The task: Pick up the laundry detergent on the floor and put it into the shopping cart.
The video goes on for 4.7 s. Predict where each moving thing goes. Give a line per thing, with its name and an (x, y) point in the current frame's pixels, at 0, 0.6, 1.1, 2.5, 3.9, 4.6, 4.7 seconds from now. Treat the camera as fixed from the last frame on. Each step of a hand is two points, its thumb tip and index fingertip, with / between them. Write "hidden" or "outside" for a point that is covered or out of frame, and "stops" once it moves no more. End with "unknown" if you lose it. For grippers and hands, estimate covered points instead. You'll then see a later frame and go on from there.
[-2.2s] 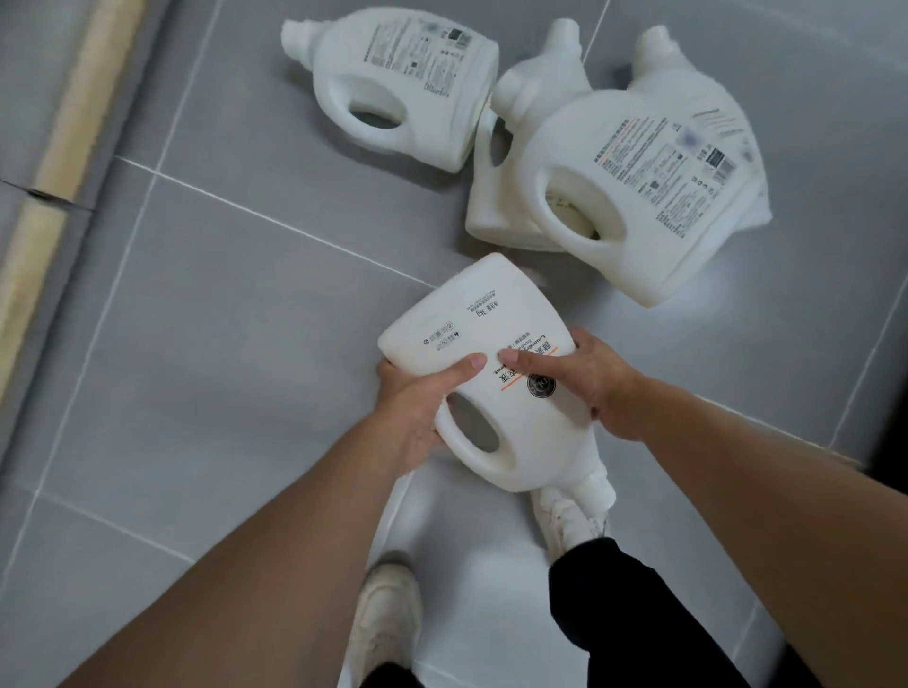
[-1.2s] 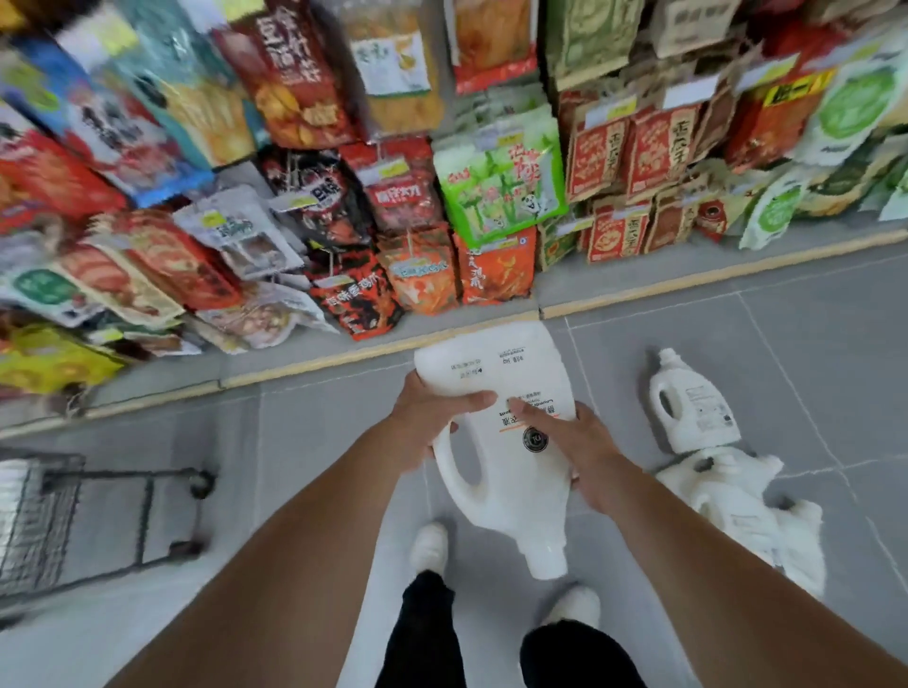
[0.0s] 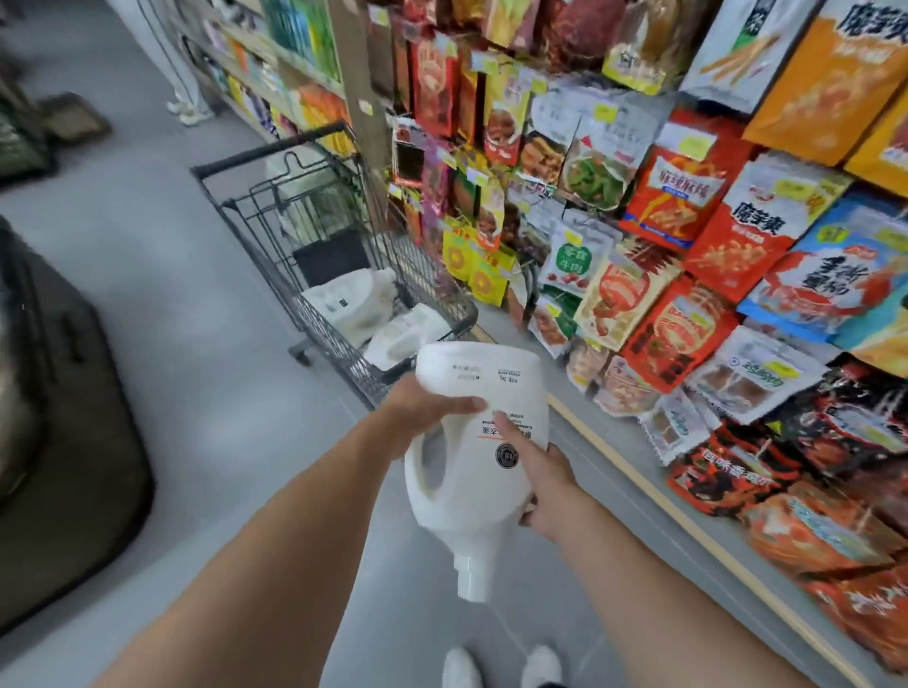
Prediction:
white laundry detergent bottle: (480, 447) (381, 323) (376, 260) (400, 311) (411, 298) stops
left hand: (483, 409)/(460, 395) (382, 300)/(365, 296) (381, 243)/(363, 237) (407, 304)/(408, 299) (421, 267)/(416, 275) (496, 329)/(493, 330) (524, 359)/(518, 358)
right hand: (489, 417)/(504, 437) (385, 304)/(403, 324) (383, 247)/(392, 276) (408, 305)/(411, 317) (437, 275)/(439, 286) (553, 362)/(552, 363) (583, 414)/(580, 410)

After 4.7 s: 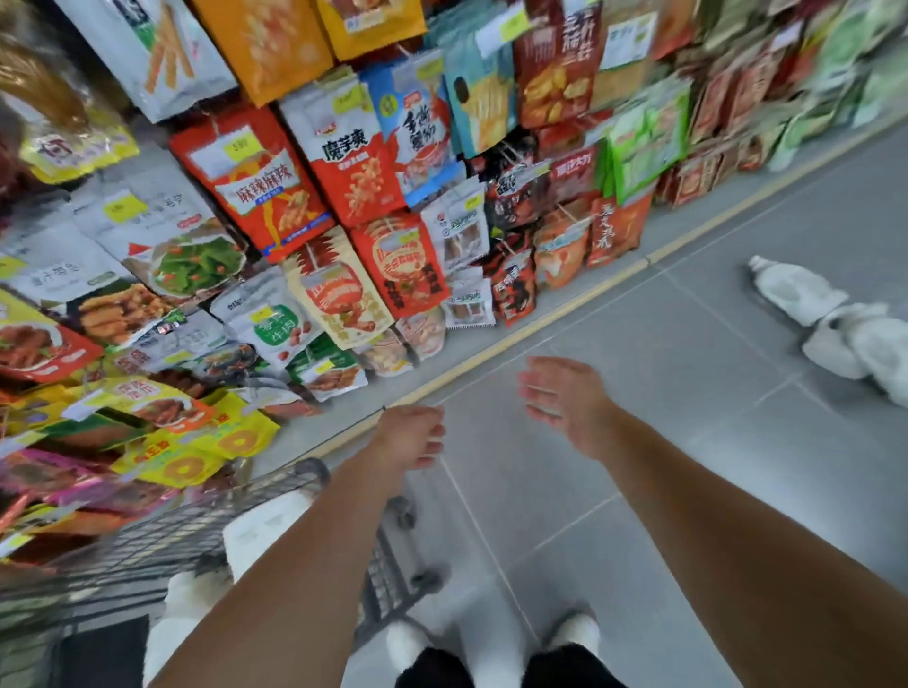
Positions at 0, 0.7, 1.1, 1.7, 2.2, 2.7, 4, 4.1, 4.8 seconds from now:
white laundry detergent bottle: (885, 352) (885, 352) (885, 352) (885, 352) (885, 352) (885, 352) outside outside outside
left hand: (442, 412)/(442, 419) (703, 296)/(701, 293) (817, 224)/(795, 228) outside outside outside/(887, 310) outside/(890, 297) outside/(902, 282) outside
right hand: (532, 368)/(525, 369) (900, 277)/(896, 271) outside outside outside outside outside outside outside

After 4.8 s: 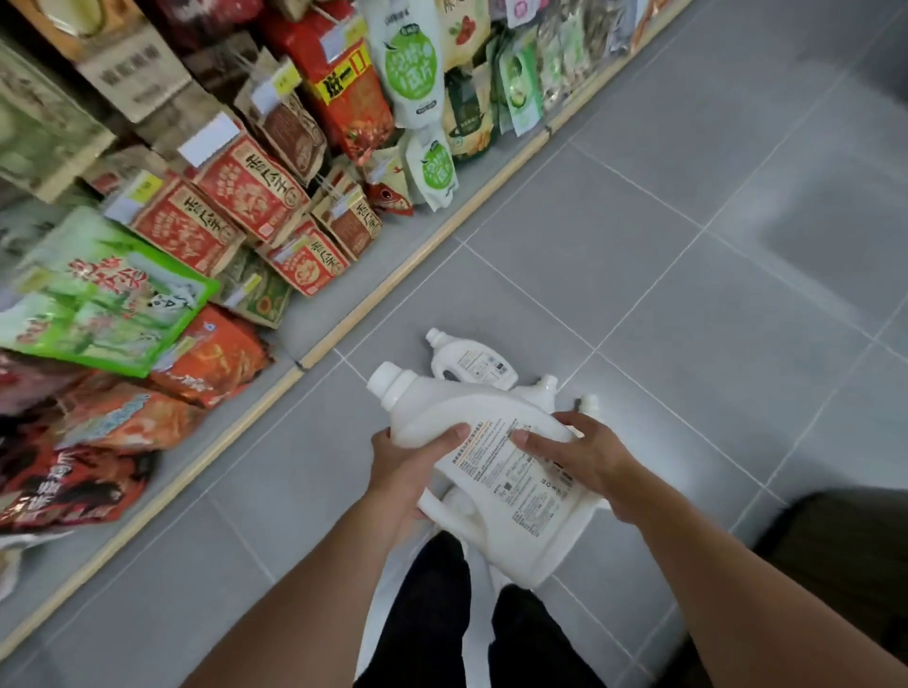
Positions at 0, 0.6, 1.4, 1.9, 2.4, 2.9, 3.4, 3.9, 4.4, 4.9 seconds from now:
white laundry detergent bottle: (497, 471) (273, 665) outside outside outside outside outside outside outside outside
left hand: (470, 422)/(414, 425) (177, 649)/(146, 667) outside outside outside outside outside outside outside outside
right hand: (511, 435)/(537, 421) (234, 628)/(306, 557) outside outside outside outside outside outside outside outside

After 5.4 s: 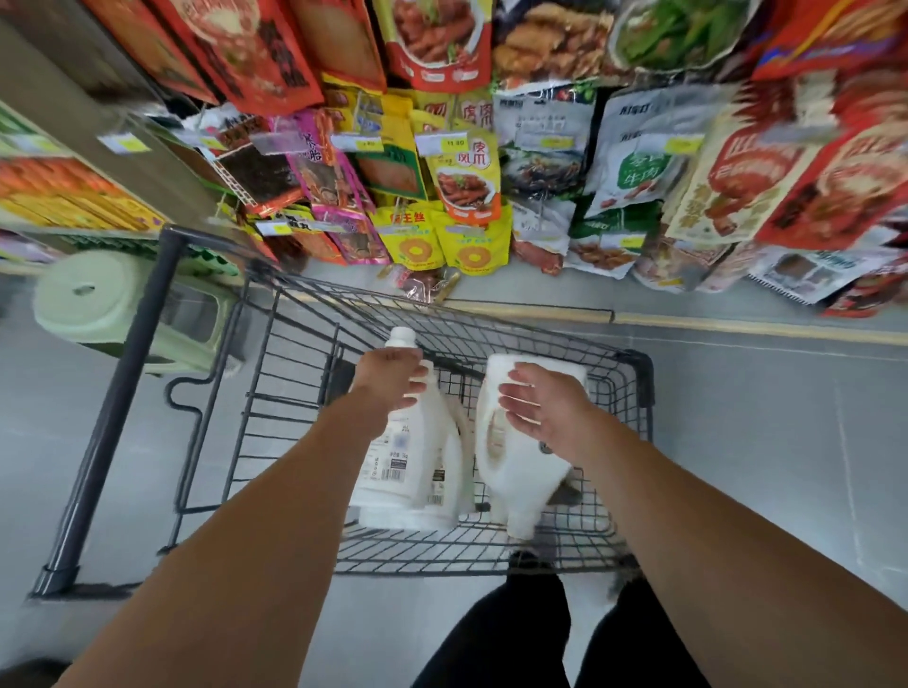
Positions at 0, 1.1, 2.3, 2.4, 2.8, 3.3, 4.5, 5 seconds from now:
left hand: (414, 361)/(420, 361) outside outside outside outside outside outside outside
right hand: (513, 372)/(508, 383) outside outside outside outside outside outside outside

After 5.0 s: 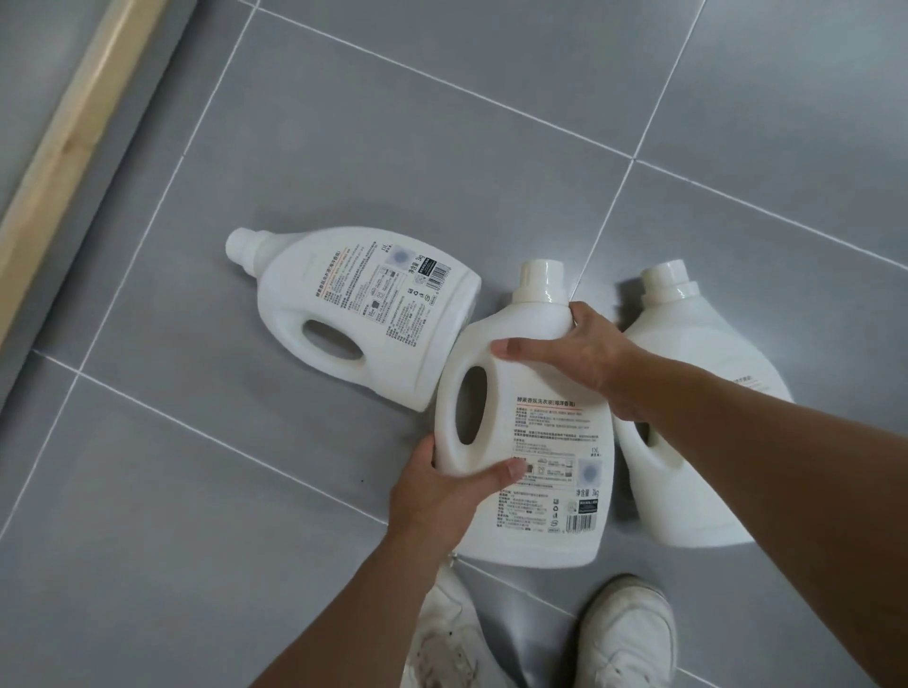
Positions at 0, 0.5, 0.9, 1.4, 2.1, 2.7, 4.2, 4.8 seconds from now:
white laundry detergent bottle: (528, 433) (493, 484) hidden hidden hidden hidden hidden hidden
left hand: (526, 468)/(472, 449) (479, 621)/(360, 494) unknown
right hand: (489, 346)/(541, 322) (430, 270)/(552, 240) unknown

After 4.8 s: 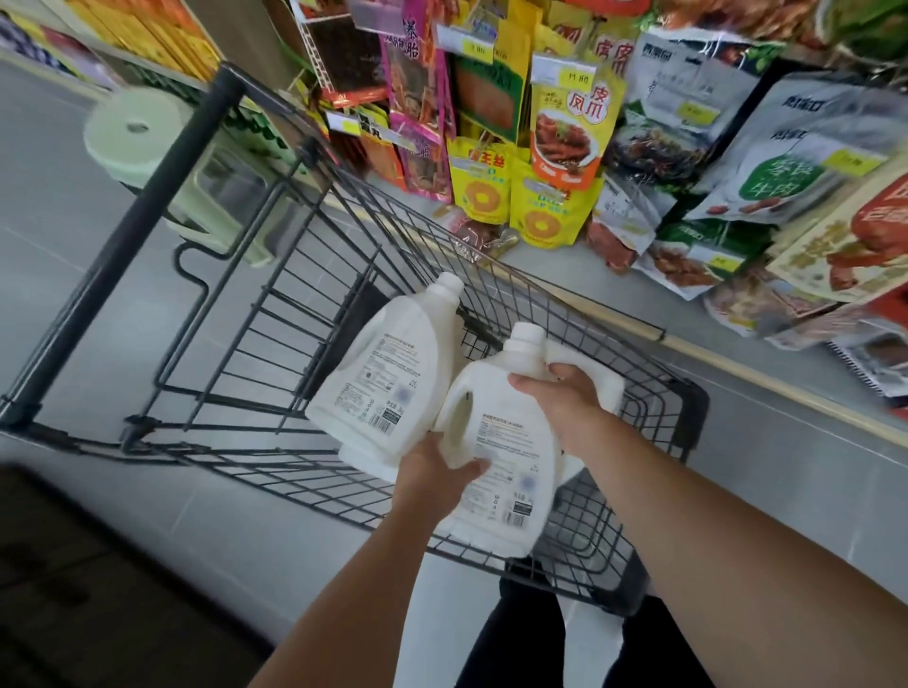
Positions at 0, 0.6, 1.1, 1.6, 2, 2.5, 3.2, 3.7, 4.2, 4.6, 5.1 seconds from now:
white laundry detergent bottle: (497, 451) (537, 436) (537, 436) (537, 436) hidden hidden hidden hidden hidden hidden hidden
left hand: (486, 456)/(441, 432) (545, 398)/(519, 386) (892, 491)/(894, 533) outside outside outside outside outside outside outside outside
right hand: (509, 375)/(534, 374) (674, 371)/(675, 368) outside outside outside outside outside outside outside outside outside

